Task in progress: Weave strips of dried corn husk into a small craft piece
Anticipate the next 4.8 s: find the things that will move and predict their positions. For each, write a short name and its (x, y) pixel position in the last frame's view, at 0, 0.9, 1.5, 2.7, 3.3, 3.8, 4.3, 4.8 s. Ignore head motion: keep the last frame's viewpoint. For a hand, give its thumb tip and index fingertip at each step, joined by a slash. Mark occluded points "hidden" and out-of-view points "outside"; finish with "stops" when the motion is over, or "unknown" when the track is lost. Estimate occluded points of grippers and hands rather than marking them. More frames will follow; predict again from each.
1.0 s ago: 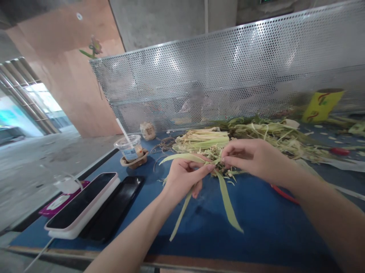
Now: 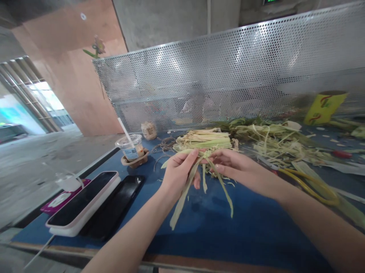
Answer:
woven pale green corn husk strips: (204, 159) (205, 160) (209, 160) (214, 161) (214, 157) (214, 160) (212, 156) (208, 154)
left hand: (199, 149)/(207, 151) (203, 156)/(205, 150) (207, 160)/(211, 153) (213, 164)/(207, 145) (210, 159)/(215, 155) (217, 167)/(206, 144) (212, 161)/(216, 156) (210, 156)/(209, 158)
right hand: (214, 165)/(210, 163) (207, 167)/(202, 149) (207, 164)/(209, 166) (215, 153)/(214, 164) (216, 153)/(217, 162) (216, 152)/(216, 162) (216, 153)/(213, 150) (214, 156)/(210, 157)

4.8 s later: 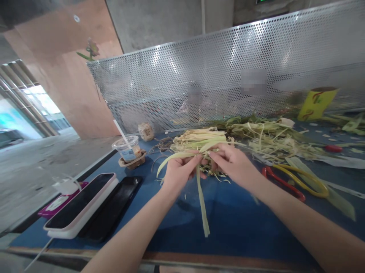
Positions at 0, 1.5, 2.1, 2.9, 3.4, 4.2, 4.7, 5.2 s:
woven pale green corn husk strips: (203, 153) (204, 158) (201, 161) (201, 160) (200, 159) (207, 160) (207, 160) (204, 159)
left hand: (204, 155)/(204, 157) (202, 156)/(202, 154) (199, 153)/(200, 158) (199, 153)/(201, 158) (197, 152)/(196, 163) (204, 157)/(203, 160) (206, 160)/(203, 159) (201, 156)/(202, 155)
right hand: (208, 154)/(205, 155) (209, 157)/(208, 159) (208, 168)/(206, 172) (204, 180)/(209, 171) (209, 169)/(207, 168) (214, 154)/(216, 156) (214, 154)/(218, 155) (216, 151)/(220, 149)

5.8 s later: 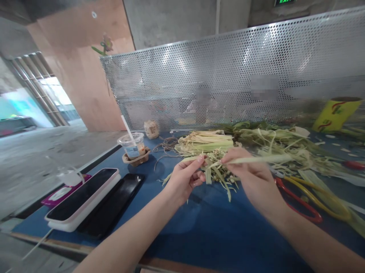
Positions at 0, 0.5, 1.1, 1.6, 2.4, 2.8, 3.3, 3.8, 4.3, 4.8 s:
woven pale green corn husk strips: (211, 163) (209, 166) (211, 168) (213, 170) (214, 170) (217, 168) (213, 167) (215, 172) (216, 172) (213, 167)
left hand: (206, 157)/(207, 160) (206, 158)/(207, 160) (208, 161)/(207, 162) (212, 164)/(211, 166) (215, 167)/(210, 169) (218, 169)/(214, 169) (212, 164)/(209, 171) (218, 174)/(215, 183) (215, 166)/(214, 186) (209, 160)/(205, 174)
right hand: (228, 162)/(226, 164) (217, 179)/(220, 180) (217, 174)/(217, 178) (218, 170)/(219, 170) (221, 179)/(215, 179) (216, 168)/(223, 173) (212, 170)/(210, 160) (222, 170)/(212, 169) (222, 172)/(215, 173) (223, 173)/(224, 171)

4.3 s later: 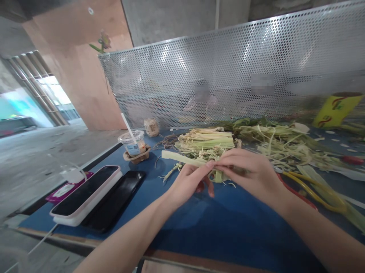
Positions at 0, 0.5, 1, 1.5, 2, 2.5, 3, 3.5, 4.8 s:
woven pale green corn husk strips: (216, 167) (212, 162) (225, 184) (225, 180) (223, 180) (221, 172) (221, 173) (216, 171) (205, 159)
left hand: (214, 162)/(213, 181) (208, 156)/(205, 170) (230, 183)/(228, 197) (233, 183)/(228, 195) (223, 175)/(222, 188) (222, 169)/(216, 185) (220, 168)/(213, 186) (218, 165)/(213, 179) (204, 153)/(200, 165)
right hand: (221, 167)/(214, 169) (222, 168)/(223, 167) (212, 164)/(221, 176) (221, 162)/(213, 156) (229, 178)/(227, 180) (233, 188)/(225, 186) (230, 183)/(228, 187) (226, 181)/(216, 181) (212, 177)/(219, 193)

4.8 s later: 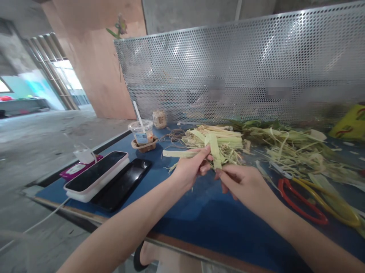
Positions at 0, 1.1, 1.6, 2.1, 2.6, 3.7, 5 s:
woven pale green corn husk strips: (214, 154) (217, 152) (208, 144) (231, 167) (234, 159) (233, 156) (229, 157)
left hand: (215, 148)/(210, 159) (226, 158)/(222, 158) (216, 146)/(206, 157) (237, 180)/(233, 167) (230, 168)/(221, 160) (221, 163)/(223, 166) (227, 154)/(230, 154)
right hand: (220, 173)/(226, 189) (217, 173)/(221, 189) (215, 193)/(223, 211) (230, 164)/(223, 171) (229, 161)/(226, 158) (229, 159)/(227, 155) (232, 153)/(224, 154)

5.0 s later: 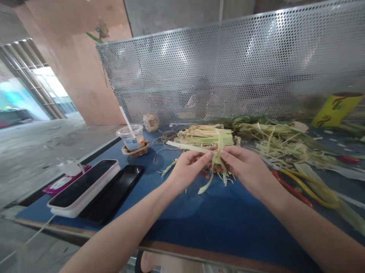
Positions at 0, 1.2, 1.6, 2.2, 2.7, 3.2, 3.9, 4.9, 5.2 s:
woven pale green corn husk strips: (217, 156) (216, 157) (215, 159) (207, 154) (211, 157) (210, 158) (218, 157) (215, 155) (213, 156)
left hand: (214, 153)/(219, 152) (217, 158)/(214, 161) (219, 164)/(211, 163) (203, 147)/(209, 151) (216, 154)/(215, 160) (208, 150)/(202, 155) (227, 167)/(209, 153) (210, 152)/(212, 162) (216, 158)/(211, 157)
right hand: (220, 152)/(212, 154) (219, 162)/(214, 154) (217, 167)/(222, 171) (215, 166)/(207, 154) (211, 161)/(202, 150) (213, 158)/(215, 164) (223, 149)/(225, 156) (218, 157)/(217, 156) (217, 162)/(209, 154)

